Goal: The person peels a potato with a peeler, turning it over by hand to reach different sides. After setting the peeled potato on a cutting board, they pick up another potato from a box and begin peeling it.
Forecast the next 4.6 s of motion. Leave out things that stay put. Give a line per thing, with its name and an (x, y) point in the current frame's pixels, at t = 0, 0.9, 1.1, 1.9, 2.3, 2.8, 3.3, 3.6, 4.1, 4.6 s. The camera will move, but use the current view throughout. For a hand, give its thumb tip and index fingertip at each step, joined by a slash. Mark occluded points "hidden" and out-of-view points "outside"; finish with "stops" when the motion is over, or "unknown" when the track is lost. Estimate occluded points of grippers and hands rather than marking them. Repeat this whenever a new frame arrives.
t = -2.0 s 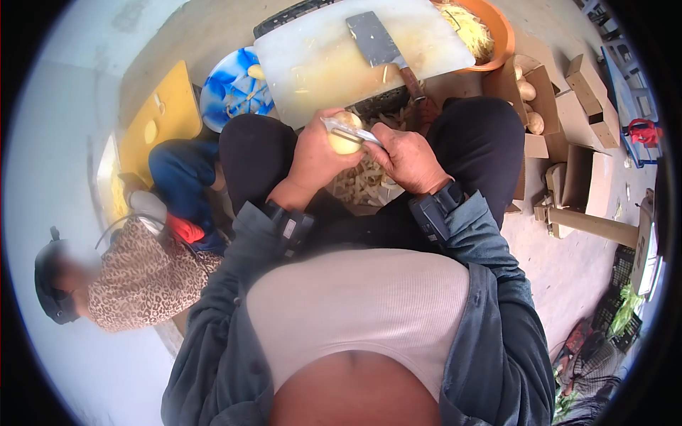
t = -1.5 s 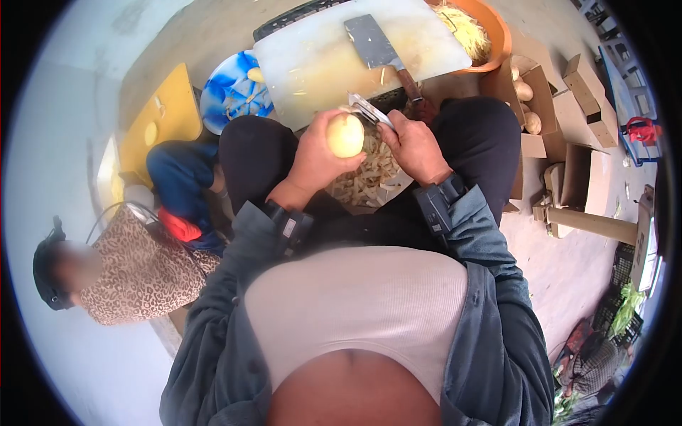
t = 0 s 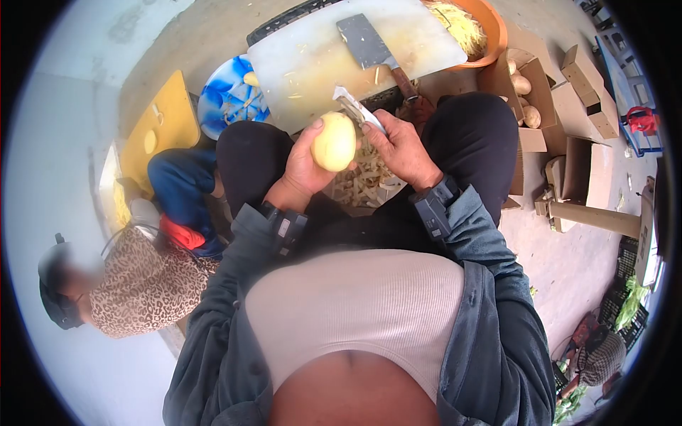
white vegetable peeler: (358, 110) (358, 117) (363, 110) (357, 112) (352, 115) (347, 122) (368, 108) (346, 127) (365, 110) (361, 113)
left hand: (314, 120)/(343, 118) (312, 120)/(336, 120) (307, 117)/(334, 116) (326, 125)/(345, 120) (322, 126)/(344, 120) (345, 140)/(346, 117) (355, 163)/(353, 123) (347, 148)/(335, 114) (352, 150)/(338, 115) (338, 136)/(345, 120)
right hand: (367, 129)/(369, 129) (371, 132)/(383, 131) (370, 128)/(380, 128) (355, 137)/(357, 133) (363, 139)/(369, 136) (366, 142)/(376, 136) (381, 126)/(393, 125) (365, 142)/(376, 139) (378, 130)/(389, 129) (372, 132)/(383, 131)

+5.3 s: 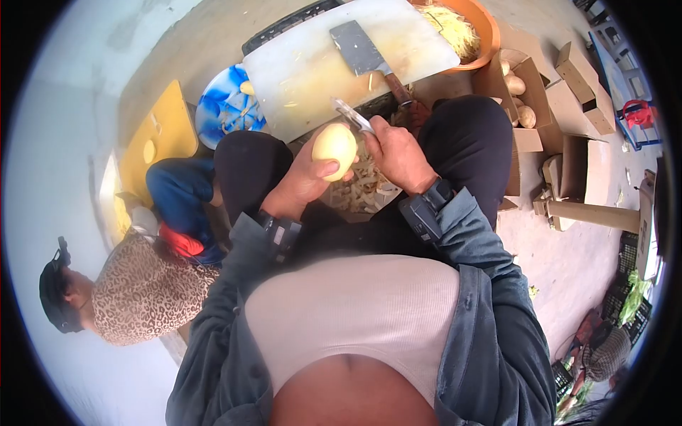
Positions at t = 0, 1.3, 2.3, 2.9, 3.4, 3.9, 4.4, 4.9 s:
white vegetable peeler: (353, 115) (350, 122) (352, 115) (542, 134) (536, 128) (529, 105) (554, 120) (436, 92)
smaller peeled yellow potato: (334, 150) (321, 142) (335, 145) (288, 99) (298, 80) (297, 90) stops
large oval potato: (525, 116) (525, 116) (525, 116) (525, 116) (525, 116) (524, 113) (538, 109) (387, 106)
left hand: (334, 161)/(347, 129) (305, 132)/(330, 126) (326, 130)/(345, 128) (280, 81)/(282, 88) (307, 84)/(281, 77) (290, 77)/(266, 85) (278, 75)/(263, 71) (352, 107)/(399, 98)
right hand: (370, 134)/(379, 133) (358, 140)/(366, 138) (349, 135)/(353, 131) (531, 147)/(529, 140) (530, 136)/(537, 136) (516, 115)/(533, 115) (552, 116)/(540, 112) (397, 129)/(404, 94)

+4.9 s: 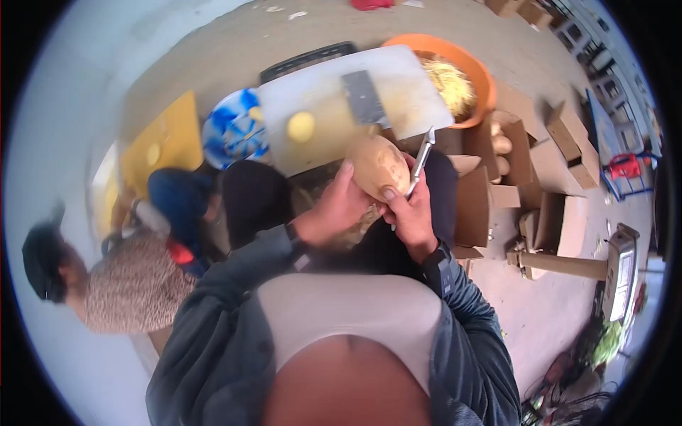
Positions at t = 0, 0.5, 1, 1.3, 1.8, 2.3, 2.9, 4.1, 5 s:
white vegetable peeler: (421, 160) (329, 197) (340, 196) (327, 214) (341, 196) (322, 220) (333, 208) (340, 209) (337, 199)
large oval potato: (378, 167) (312, 215) (323, 215) (322, 212) (324, 217) (321, 202) (323, 208) stops
left hand: (350, 166)/(390, 160) (289, 190)/(320, 187) (309, 188)/(331, 192) (310, 187)/(329, 190) (314, 191)/(336, 196) (305, 180)/(324, 180) (307, 183)/(329, 187) (306, 186)/(326, 188) (314, 184)/(329, 188)
right hand: (383, 188)/(395, 157) (338, 214)/(337, 205) (346, 212)/(349, 207) (339, 227)/(343, 224) (349, 212)/(354, 210) (333, 234)/(333, 230) (339, 222)/(343, 216) (345, 230)/(344, 223) (347, 218)/(355, 215)

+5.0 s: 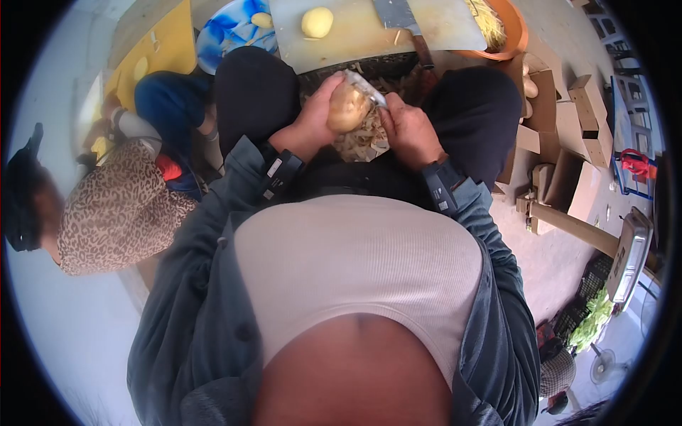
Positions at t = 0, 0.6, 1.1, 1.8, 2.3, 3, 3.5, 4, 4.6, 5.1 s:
white vegetable peeler: (367, 89) (385, 78) (386, 87) (387, 75) (351, 116) (379, 82) (376, 87) (369, 93) (352, 109) (401, 79)
left hand: (337, 72)/(355, 80) (326, 67)/(354, 73) (330, 69)/(352, 74) (346, 69)/(370, 77) (337, 66)/(356, 69) (342, 71)/(359, 75) (342, 75)/(357, 79) (340, 75)/(355, 80) (334, 76)/(350, 83) (338, 77)/(350, 77)
right hand: (378, 113)/(387, 111) (389, 99)/(396, 98) (396, 104)/(395, 94) (398, 95)/(403, 102) (363, 129)/(371, 133) (385, 101)/(392, 108) (383, 108)/(391, 114) (379, 112)/(385, 117) (365, 126)/(373, 127) (378, 106)/(391, 100)

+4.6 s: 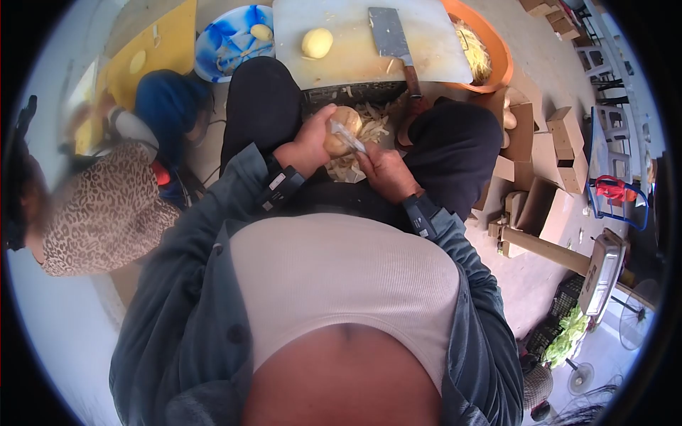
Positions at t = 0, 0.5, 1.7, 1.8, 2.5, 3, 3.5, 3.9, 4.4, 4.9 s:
white vegetable peeler: (348, 137) (396, 114) (372, 116) (366, 122) (389, 114) (381, 108) (342, 141) (367, 115) (340, 147) (386, 110)
left hand: (333, 104)/(346, 112) (337, 105)/(347, 106) (341, 99)/(357, 112) (338, 98)/(356, 111) (331, 92)/(349, 100) (336, 91)/(353, 99) (329, 93)/(347, 98) (338, 94)/(354, 101) (328, 93)/(346, 100) (338, 92)/(359, 101)
right hand: (359, 155)/(366, 156) (373, 138)/(384, 132) (379, 134)/(380, 138) (375, 137)/(376, 142) (377, 132)/(380, 129) (383, 126)/(391, 123) (353, 155)/(357, 153) (374, 133)/(378, 136) (353, 159)/(356, 157) (385, 132)/(379, 135)

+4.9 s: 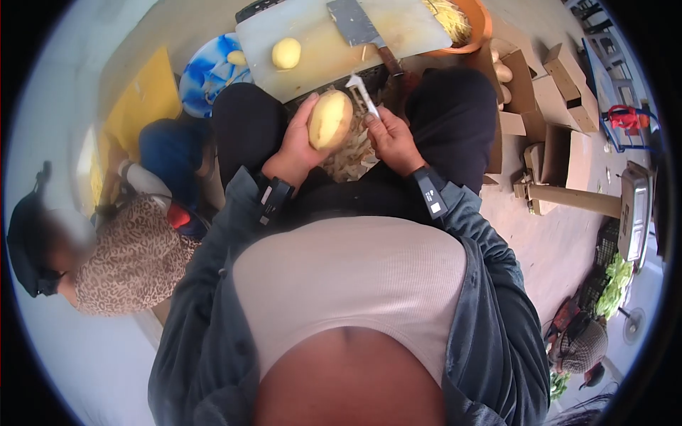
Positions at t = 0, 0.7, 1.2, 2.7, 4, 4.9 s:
white vegetable peeler: (363, 97) (357, 107) (363, 97) (335, 144) (337, 131) (364, 100)
left hand: (311, 95)/(335, 97) (321, 104)/(344, 109) (317, 97)/(345, 101) (310, 108)/(335, 110) (313, 102)/(334, 103) (321, 105)/(347, 102)
right hand: (368, 120)/(365, 124) (367, 124)/(368, 125) (369, 116)/(371, 120) (347, 150)/(346, 140) (353, 142)/(359, 136) (372, 117)/(378, 120)

